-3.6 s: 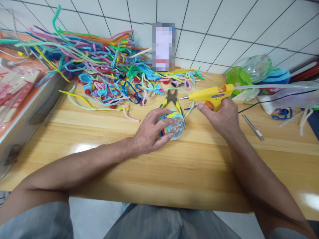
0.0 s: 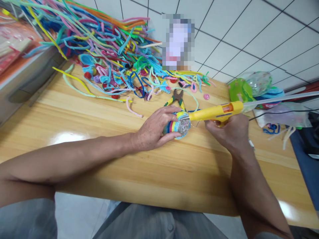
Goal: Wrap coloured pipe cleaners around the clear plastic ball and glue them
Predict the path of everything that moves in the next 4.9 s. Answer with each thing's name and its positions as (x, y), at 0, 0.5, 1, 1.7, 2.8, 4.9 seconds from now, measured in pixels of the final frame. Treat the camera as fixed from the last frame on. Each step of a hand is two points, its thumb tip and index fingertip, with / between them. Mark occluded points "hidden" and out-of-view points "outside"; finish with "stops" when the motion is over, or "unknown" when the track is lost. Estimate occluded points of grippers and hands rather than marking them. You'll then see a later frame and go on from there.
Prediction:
yellow hot glue gun: (220, 112) (218, 113) (220, 112) (220, 112) (220, 112) (235, 103)
right hand: (207, 119)/(216, 124) (205, 120)/(215, 125) (207, 119)/(216, 124) (207, 119)/(216, 123) (210, 120)/(216, 123) (223, 113)/(235, 110)

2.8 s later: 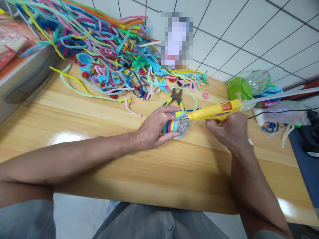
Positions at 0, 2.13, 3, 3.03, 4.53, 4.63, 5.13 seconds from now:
yellow hot glue gun: (219, 111) (234, 101) (240, 106) stops
light green pipe cleaner: (196, 100) (196, 100) (212, 82) (213, 81) (218, 98) (224, 102) (219, 101)
left hand: (179, 137)/(179, 121) (178, 135)/(178, 120) (176, 135)/(181, 114) (176, 135)/(181, 115) (177, 125)/(177, 116) (177, 124)/(176, 116) (177, 122)/(174, 118)
right hand: (209, 119)/(215, 122) (222, 112)/(234, 109) (200, 100)/(205, 107) (201, 101)/(205, 107) (178, 118)/(188, 117) (178, 118)/(186, 116) (173, 125)/(181, 121)

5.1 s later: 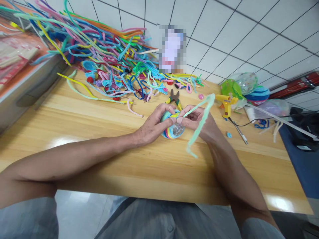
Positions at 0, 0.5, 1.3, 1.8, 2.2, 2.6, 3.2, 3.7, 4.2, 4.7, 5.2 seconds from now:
light green pipe cleaner: (211, 100) (229, 99) (238, 122) (226, 132) (225, 131) (226, 132) (224, 132) stops
left hand: (176, 120)/(173, 116) (178, 122)/(174, 117) (177, 122)/(174, 117) (180, 124)/(174, 118) (180, 125)/(173, 118) (181, 126)/(173, 118) (178, 125)/(176, 111) stops

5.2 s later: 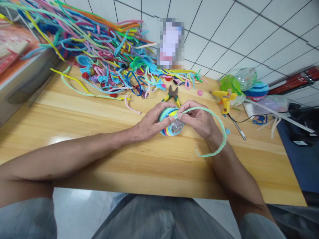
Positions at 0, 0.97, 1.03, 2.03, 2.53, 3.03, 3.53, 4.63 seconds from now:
light green pipe cleaner: (222, 125) (228, 119) (229, 120) (220, 113) (223, 115) stops
left hand: (174, 119)/(176, 109) (174, 116)/(174, 107) (173, 116)/(174, 107) (172, 117)/(175, 108) (173, 118)/(175, 108) (172, 118)/(175, 108) (171, 120)/(173, 114) (171, 121)/(171, 119)
right hand: (174, 116)/(179, 115) (243, 107)/(247, 85) (206, 130)/(204, 106) (170, 130)/(177, 113) stops

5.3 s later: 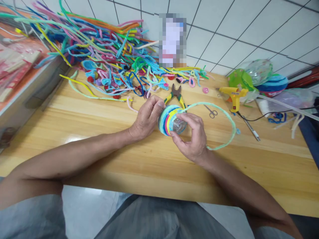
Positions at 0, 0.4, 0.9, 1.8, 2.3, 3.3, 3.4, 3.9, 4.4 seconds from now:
left hand: (163, 101)/(163, 108) (170, 113)/(169, 116) (174, 121)/(171, 119) (172, 119)/(171, 115) (167, 110)/(167, 113) (170, 120)/(176, 119) (169, 121)/(176, 119) stops
right hand: (170, 131)/(178, 114) (170, 131)/(179, 115) (171, 131)/(179, 114) (170, 131)/(178, 115) (170, 131)/(179, 116) (170, 132)/(179, 115) (170, 131)/(179, 115) (171, 130)/(174, 119) (171, 131)/(174, 121)

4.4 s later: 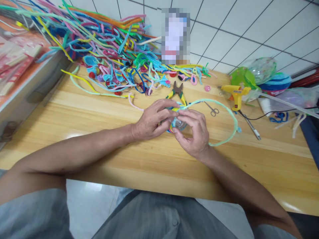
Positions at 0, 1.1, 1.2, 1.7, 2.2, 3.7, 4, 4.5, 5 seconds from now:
left hand: (171, 120)/(179, 118) (172, 120)/(179, 118) (171, 120)/(179, 117) (174, 119)/(179, 113) (177, 117)/(180, 106) (176, 120)/(177, 108) (176, 119)/(177, 109) (177, 121)/(178, 109) (177, 117)/(176, 108)

